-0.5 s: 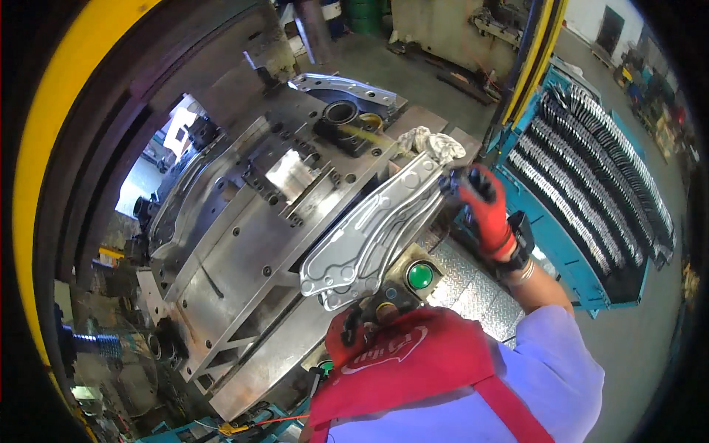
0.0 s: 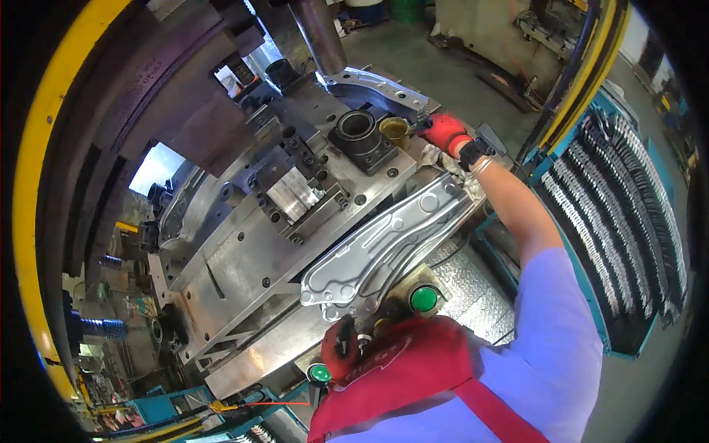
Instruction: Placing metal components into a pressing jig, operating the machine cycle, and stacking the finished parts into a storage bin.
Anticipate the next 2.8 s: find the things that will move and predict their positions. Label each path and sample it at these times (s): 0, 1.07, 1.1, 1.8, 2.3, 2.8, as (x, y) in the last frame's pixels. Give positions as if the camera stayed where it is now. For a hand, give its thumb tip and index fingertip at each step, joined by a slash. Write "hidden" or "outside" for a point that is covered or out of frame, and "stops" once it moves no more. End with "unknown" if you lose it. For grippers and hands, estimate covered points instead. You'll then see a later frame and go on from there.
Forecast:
white cloth rag: (455, 169) (455, 292) (453, 295) (487, 164) (453, 183) (453, 183)
stamped silver metal plate: (380, 237) (380, 237) (380, 237) (380, 237) (358, 255) (365, 263)
left hand: (354, 336)/(344, 321) (452, 319)/(435, 269) (448, 317)/(430, 269) (354, 324)/(346, 308) (366, 336)/(358, 325) (360, 344)/(351, 335)
right hand: (422, 129)/(427, 123) (466, 292)/(472, 265) (461, 296)/(470, 268) (498, 136)/(510, 125) (419, 236)/(400, 209) (400, 272)/(358, 234)

